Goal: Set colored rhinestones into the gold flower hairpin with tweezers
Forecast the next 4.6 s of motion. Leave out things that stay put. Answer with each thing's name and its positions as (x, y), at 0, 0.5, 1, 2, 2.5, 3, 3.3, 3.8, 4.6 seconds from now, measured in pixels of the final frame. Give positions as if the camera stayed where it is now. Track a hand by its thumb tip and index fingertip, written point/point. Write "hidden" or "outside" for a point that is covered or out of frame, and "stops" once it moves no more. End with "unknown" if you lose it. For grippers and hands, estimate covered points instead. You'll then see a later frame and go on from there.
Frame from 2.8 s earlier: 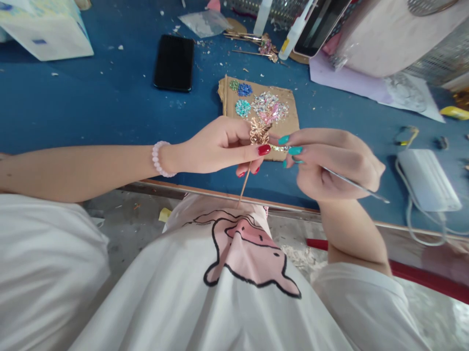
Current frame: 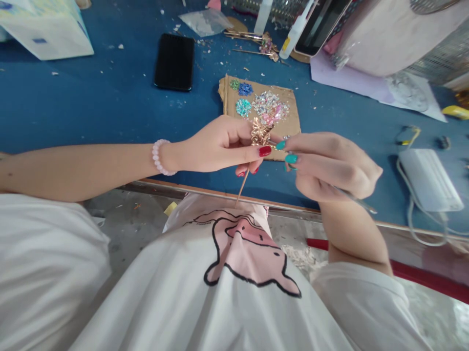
metal tweezers: (343, 194) (339, 194) (336, 189) (344, 190) (352, 187) (338, 189) (335, 189) (338, 196) (349, 179)
left hand: (283, 155)/(258, 168) (285, 150)/(267, 160) (289, 150)/(253, 166) (284, 155)/(253, 169) (287, 155)/(252, 167) (290, 152)/(253, 168) (290, 155)/(253, 166) (290, 153)/(258, 166) (292, 153)/(253, 169)
right hand: (299, 163)/(280, 165) (293, 162)/(279, 166) (295, 163)/(279, 161) (300, 159)/(279, 161) (299, 162)/(280, 168) (298, 159)/(280, 158) (296, 159)/(279, 158) (307, 172)/(281, 162) (299, 159)/(283, 159)

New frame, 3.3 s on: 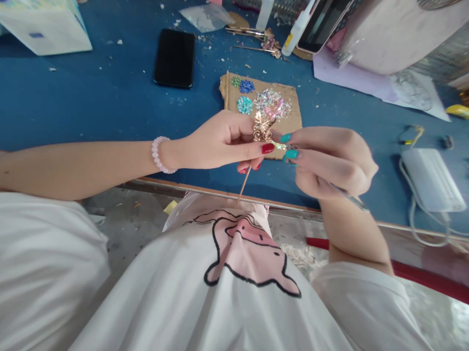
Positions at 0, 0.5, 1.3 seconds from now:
metal tweezers: (339, 189) (342, 196) (354, 179)
right hand: (299, 158)/(281, 157) (310, 171)/(284, 161) (302, 158)/(285, 158)

